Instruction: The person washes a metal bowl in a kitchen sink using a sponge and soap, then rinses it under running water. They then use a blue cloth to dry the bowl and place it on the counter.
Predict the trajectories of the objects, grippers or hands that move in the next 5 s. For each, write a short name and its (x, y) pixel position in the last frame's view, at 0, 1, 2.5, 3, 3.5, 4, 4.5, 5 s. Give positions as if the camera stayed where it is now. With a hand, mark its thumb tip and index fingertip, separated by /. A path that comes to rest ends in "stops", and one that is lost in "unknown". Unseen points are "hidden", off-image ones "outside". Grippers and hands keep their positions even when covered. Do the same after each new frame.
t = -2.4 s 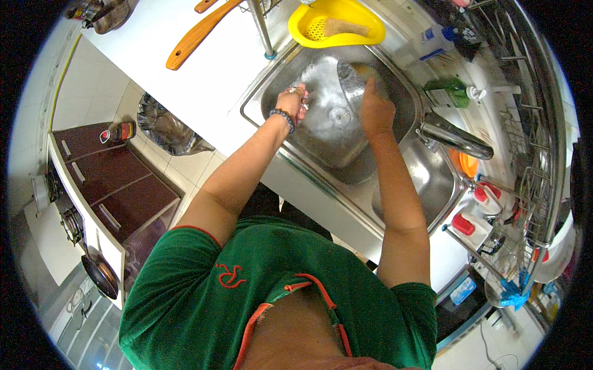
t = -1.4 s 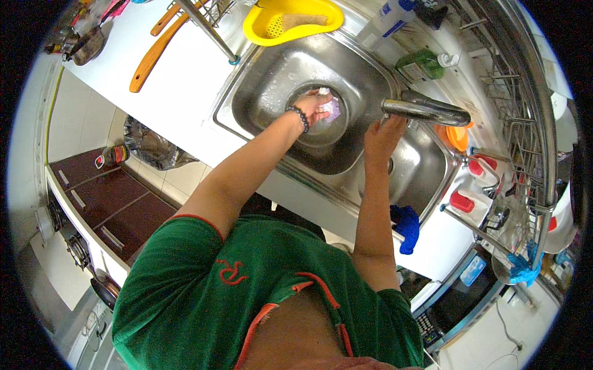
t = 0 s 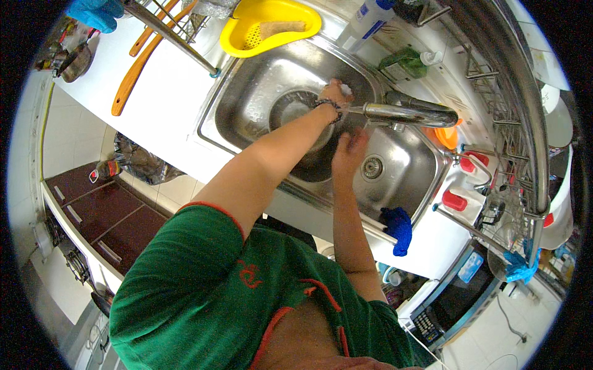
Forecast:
white and purple dishcloth: (345, 90) (321, 105) (314, 107) (321, 125) (318, 108) (310, 112) (308, 106) (326, 120)
left hand: (352, 98)/(337, 83) (321, 93)/(323, 96) (325, 103)/(321, 105) (320, 100)/(319, 107) (314, 96)/(318, 97) (297, 98)/(297, 109) (314, 86)/(324, 96) (319, 97)/(321, 105)
right hand: (343, 134)/(360, 127) (323, 104)/(324, 101) (306, 101)/(319, 99) (337, 95)/(342, 94) (318, 130)/(324, 122) (316, 94)/(323, 92) (302, 103)/(309, 105) (333, 96)/(337, 103)

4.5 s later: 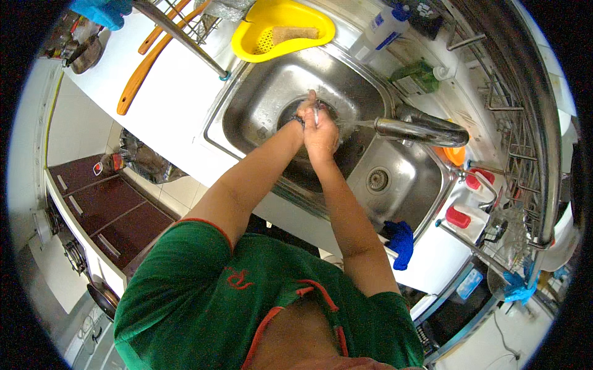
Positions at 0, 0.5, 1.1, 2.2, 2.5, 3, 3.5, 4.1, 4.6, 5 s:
stainless steel bowl: (301, 126) (301, 126) (301, 126) (301, 126) (301, 126) (309, 127) (293, 104) (300, 117) (305, 129) (303, 129)
white and purple dishcloth: (316, 115) (333, 130) (346, 124) (342, 111) (328, 127) (324, 158) (312, 135) (334, 126) (332, 103) (332, 121)
left hand: (323, 95)/(333, 105) (328, 106)/(329, 114) (341, 110)/(348, 114) (343, 112)/(334, 92) (338, 95)/(341, 100) (279, 112)/(278, 109) (268, 114)/(267, 106) (273, 105)/(268, 103) (299, 116)/(293, 96) (334, 134)/(338, 115)
right hand: (310, 111)/(318, 113) (342, 106)/(345, 113) (346, 107)/(354, 105) (349, 102)/(338, 103) (340, 96)/(323, 100) (324, 143)/(331, 138) (312, 140)/(317, 129) (335, 112)/(339, 110) (331, 116)/(336, 111) (339, 120)/(339, 114)

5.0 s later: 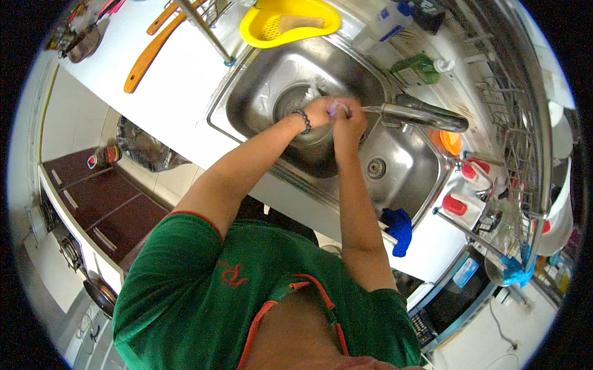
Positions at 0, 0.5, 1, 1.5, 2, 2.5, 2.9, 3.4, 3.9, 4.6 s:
stainless steel bowl: (303, 113) (303, 113) (303, 113) (303, 113) (303, 113) (303, 113) (303, 113) (303, 113) (304, 109) (319, 97)
white and purple dishcloth: (335, 110) (346, 104) (344, 107) (336, 109) (330, 108) (332, 128) (323, 123) (316, 106) (326, 134) (326, 110)
chrome faucet handle: (395, 125) (393, 123) (401, 114) (400, 115) (405, 116) stops
left hand: (336, 122)/(340, 105) (338, 112)/(347, 99) (341, 109)/(354, 103) (330, 112)/(345, 105) (324, 110)/(339, 102) (332, 134)/(348, 124) (330, 102)/(343, 109) (319, 95)/(322, 97) (267, 110)/(267, 106) (247, 128)/(248, 118)
right hand: (343, 109)/(342, 102) (379, 137)/(387, 128) (383, 115)/(388, 113) (385, 116)/(394, 110) (385, 104)/(388, 104) (354, 122)/(322, 120) (314, 114)/(310, 116) (302, 119)/(308, 120) (323, 124)/(331, 123) (341, 115)/(339, 111)

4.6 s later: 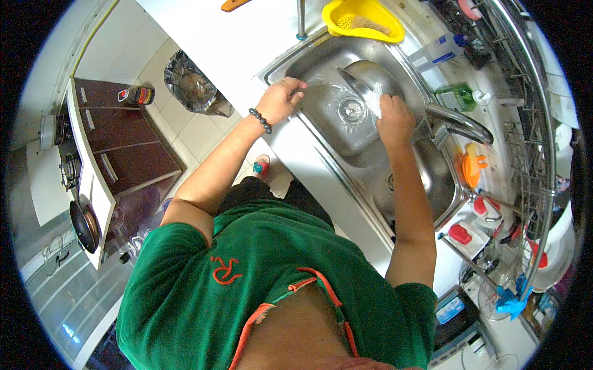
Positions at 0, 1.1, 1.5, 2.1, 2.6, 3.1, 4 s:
stainless steel bowl: (372, 88) (300, 86) (222, 24) (217, 3) stops
white and purple dishcloth: (374, 102) (340, 117) (331, 125) (285, 110) (304, 125) (333, 146) (293, 142)
left hand: (300, 94)/(304, 87) (279, 95)/(286, 88) (214, 40)/(223, 45) (287, 107)/(300, 98) (312, 119)/(320, 91) (318, 112)/(323, 107) (257, 129)/(271, 116)
right hand: (385, 111)/(385, 106) (344, 120)/(359, 111) (364, 130)/(363, 123) (328, 115)/(328, 104) (346, 124)/(353, 108) (421, 152)/(420, 146) (351, 185)/(351, 173)

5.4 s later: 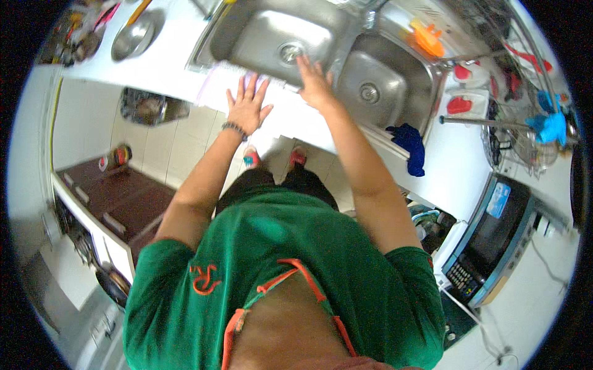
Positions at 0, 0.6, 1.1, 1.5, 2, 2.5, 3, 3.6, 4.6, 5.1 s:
blue cloth: (410, 146) (410, 146) (393, 130) (322, 71) (296, 46) (266, 34) (267, 37) (296, 52) (270, 44) (276, 51)
yellow soap bar: (423, 33) (423, 33) (423, 33) (423, 33) (423, 33) (423, 33) (424, 31) (333, 49) (269, 33) (279, 12)
right hand: (298, 85)/(297, 56) (331, 102)/(341, 77) (403, 131)/(406, 125) (335, 65)/(335, 55) (310, 38)/(314, 40) (278, 50)/(280, 39) (405, 22)/(417, 20) (332, 31)/(332, 34) (308, 18)/(271, 20) (286, 4)/(285, 8)

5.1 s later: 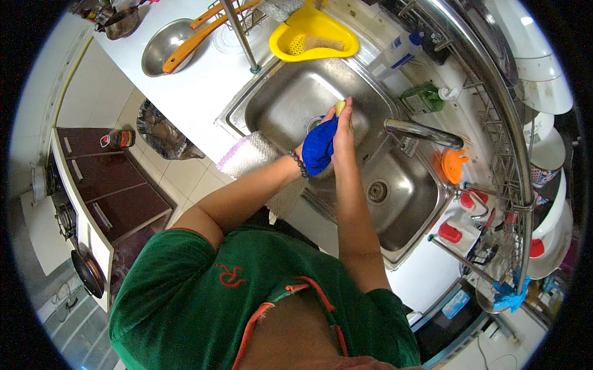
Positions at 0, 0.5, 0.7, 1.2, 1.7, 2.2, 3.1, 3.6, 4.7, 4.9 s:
blue cloth: (319, 146) (298, 124) (311, 134) (298, 128) (289, 134) (311, 124) (330, 126) (336, 151) (314, 164) (320, 154)
yellow soap bar: (340, 108) (311, 109) hidden hidden hidden (357, 130) (367, 139) (349, 118) (345, 150) hidden
left hand: (336, 121)/(344, 113) (312, 103)/(319, 106) (339, 127)/(344, 118) (318, 115)/(331, 114) (310, 127)/(321, 115) (343, 134)/(347, 121) (310, 116)/(305, 119) (329, 128)/(343, 132) (314, 122)/(332, 120) (319, 125)/(334, 129)
right hand: (352, 107)/(346, 99) (313, 113)/(319, 99) (330, 102)/(338, 94) (316, 111)/(325, 101) (305, 115)/(317, 101) (365, 128)/(357, 122) (363, 121)/(369, 112) (338, 112)/(351, 111) (317, 114)/(326, 106) (324, 111)/(338, 105)

